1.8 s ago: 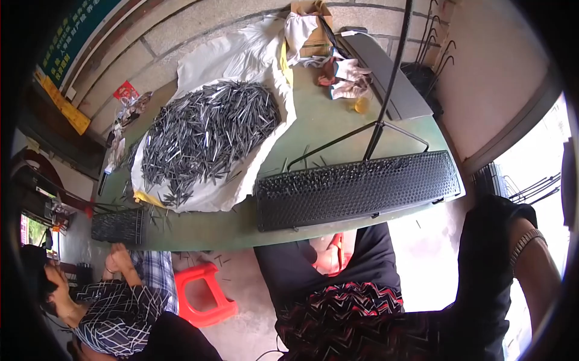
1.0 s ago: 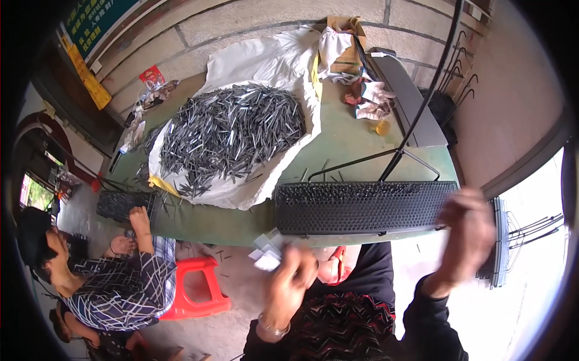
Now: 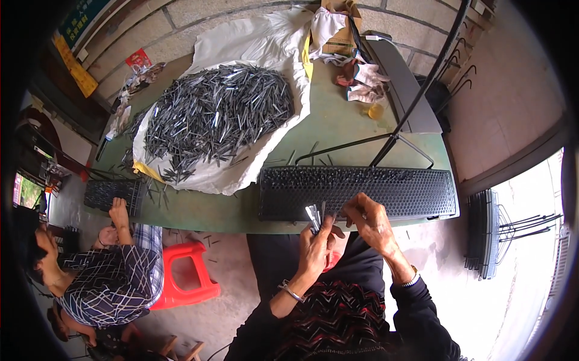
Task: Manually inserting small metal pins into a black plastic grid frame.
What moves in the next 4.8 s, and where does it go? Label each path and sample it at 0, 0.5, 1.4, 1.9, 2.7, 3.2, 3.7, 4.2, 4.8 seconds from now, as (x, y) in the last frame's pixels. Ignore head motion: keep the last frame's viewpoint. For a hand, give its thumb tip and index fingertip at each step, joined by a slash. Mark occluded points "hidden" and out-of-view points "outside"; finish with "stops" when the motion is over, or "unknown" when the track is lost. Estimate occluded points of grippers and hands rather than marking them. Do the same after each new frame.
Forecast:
bunch of small metal pins: (316, 218) (317, 216) (320, 221) (320, 221) (326, 219) (328, 216) (329, 219) (331, 219) (332, 214)
left hand: (328, 215)/(337, 231) (332, 215)/(333, 231) (332, 220)/(341, 226) (336, 223)/(343, 225) (339, 220)/(348, 224) (343, 217)/(351, 223) (342, 218)/(348, 223) (346, 219)/(354, 221) (345, 214)/(356, 218)
right hand: (347, 209)/(349, 210) (343, 210)/(344, 211) (351, 179)/(352, 177) (341, 204)/(342, 200) (350, 181)/(350, 177) (352, 209)/(353, 207) (359, 178)/(360, 176) (351, 206)/(351, 201) (361, 180)/(362, 176)

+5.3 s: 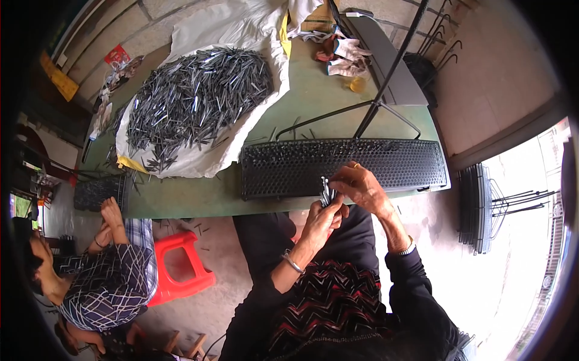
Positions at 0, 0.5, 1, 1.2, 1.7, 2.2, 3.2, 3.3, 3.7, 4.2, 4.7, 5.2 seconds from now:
left hand: (340, 195)/(347, 203) (340, 188)/(348, 197) (344, 194)/(350, 200) (343, 192)/(351, 195) (340, 191)/(350, 193) (345, 194)/(351, 202) (346, 193)/(354, 194) stops
right hand: (336, 185)/(337, 179) (360, 157)/(357, 157) (358, 145)/(356, 143) (354, 148)/(352, 145) (351, 154)/(350, 145) (351, 192)/(349, 191) (357, 153)/(358, 148) (357, 154)/(358, 149) (358, 159)/(359, 153) (374, 155)/(376, 154) (361, 148)/(364, 146) (354, 183)/(354, 182)

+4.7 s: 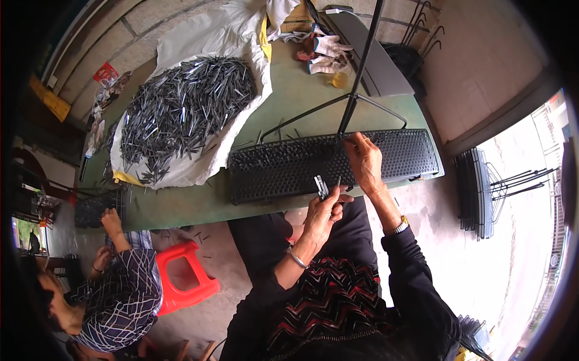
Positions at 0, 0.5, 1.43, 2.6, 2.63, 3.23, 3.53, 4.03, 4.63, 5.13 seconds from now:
bunch of small metal pins: (322, 188) (321, 187) (325, 186) (332, 185) (332, 184) (336, 184) (337, 184) (331, 183) (343, 194) (366, 200)
left hand: (337, 188)/(345, 189) (337, 187)/(342, 190) (340, 187)/(346, 191) (341, 183)/(351, 192) (341, 183)/(351, 192) (345, 187)/(361, 195) (344, 186)/(360, 194) (342, 184)/(354, 190) (354, 196)/(358, 208) (372, 203)/(377, 212)
right hand: (346, 143)/(349, 141) (342, 179)/(342, 177) (351, 144)/(353, 139) (350, 145)/(351, 142) (349, 145)/(350, 141) (347, 146)/(347, 140) (349, 160)/(351, 155) (364, 146)/(366, 144) (355, 145)/(356, 142) (271, 208)/(258, 193)

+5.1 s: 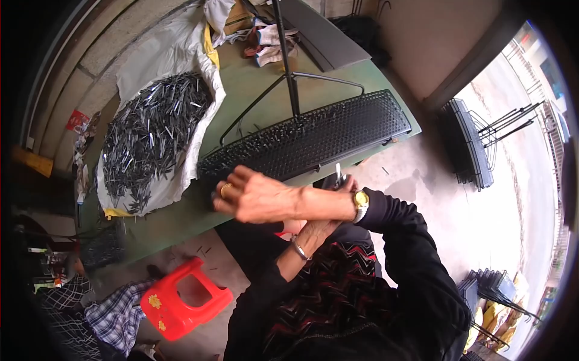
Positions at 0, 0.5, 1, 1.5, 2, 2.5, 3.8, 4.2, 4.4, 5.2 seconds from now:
bunch of small metal pins: (338, 175) (320, 166) (311, 172) (302, 175) (304, 176) (303, 173) (303, 175) (301, 175) (302, 175) hidden
small metal pin: hidden hidden hidden hidden hidden hidden (322, 161) (321, 167) (331, 134) hidden
left hand: (345, 178)/(354, 185) (333, 168)/(336, 180) (320, 175)/(325, 188) (314, 177)/(319, 186) (319, 175)/(327, 179) (320, 173)/(322, 179) (319, 172)/(326, 176) (315, 171)/(323, 175) stops
right hand: (242, 205)/(225, 194) (228, 231)/(222, 219) (222, 230)/(215, 221) (216, 232)/(208, 224) (321, 155)/(324, 151) (328, 164)/(328, 164) (321, 124)/(322, 118) (326, 152)/(326, 153) (335, 129)/(336, 131) (320, 148)/(322, 143)

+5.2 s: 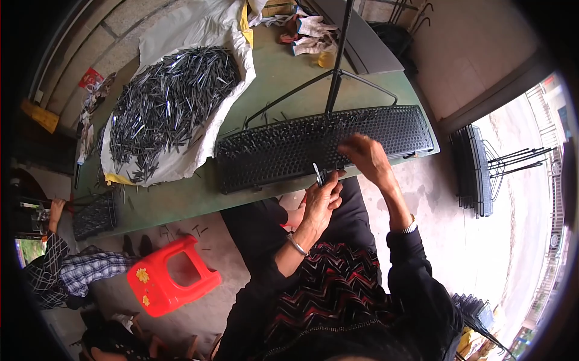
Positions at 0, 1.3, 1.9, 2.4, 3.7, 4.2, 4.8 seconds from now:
right hand: (344, 150)/(346, 146) (347, 160)/(346, 156) (357, 119)/(359, 115) (349, 147)/(349, 143) (347, 158)/(348, 155) (373, 119)/(374, 119) (356, 116)/(357, 113)

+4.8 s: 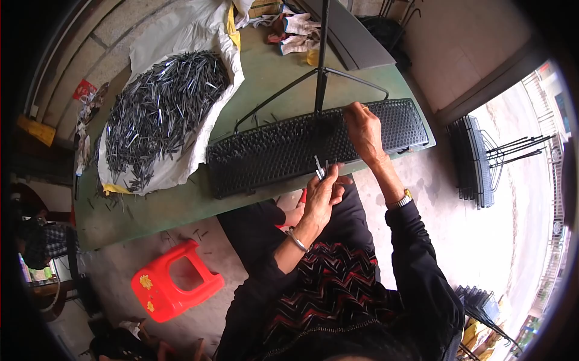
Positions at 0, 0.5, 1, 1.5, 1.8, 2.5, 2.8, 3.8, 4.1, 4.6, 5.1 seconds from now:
bunch of small metal pins: (320, 169) (323, 169) (324, 169) (325, 168) (327, 169) (330, 169) (332, 163) (337, 170) (336, 174) (342, 173) (347, 172)
left hand: (336, 166)/(343, 168) (337, 166)/(344, 168) (333, 163)/(344, 170) (338, 167)/(346, 174) (340, 169)/(347, 172) (338, 168)/(345, 176) (336, 164)/(345, 176) (348, 167)/(361, 176) (351, 171)/(355, 182) (347, 174)/(356, 178) (347, 173)/(357, 178)
right hand: (346, 113)/(347, 110) (345, 119)/(347, 113) (362, 129)/(363, 128) (360, 112)/(362, 110) (353, 116)/(354, 112) (354, 151)/(354, 149) (370, 112)/(372, 111) (350, 143)/(352, 141) (360, 148)/(359, 150) (375, 107)/(378, 107) (373, 106)/(375, 106)

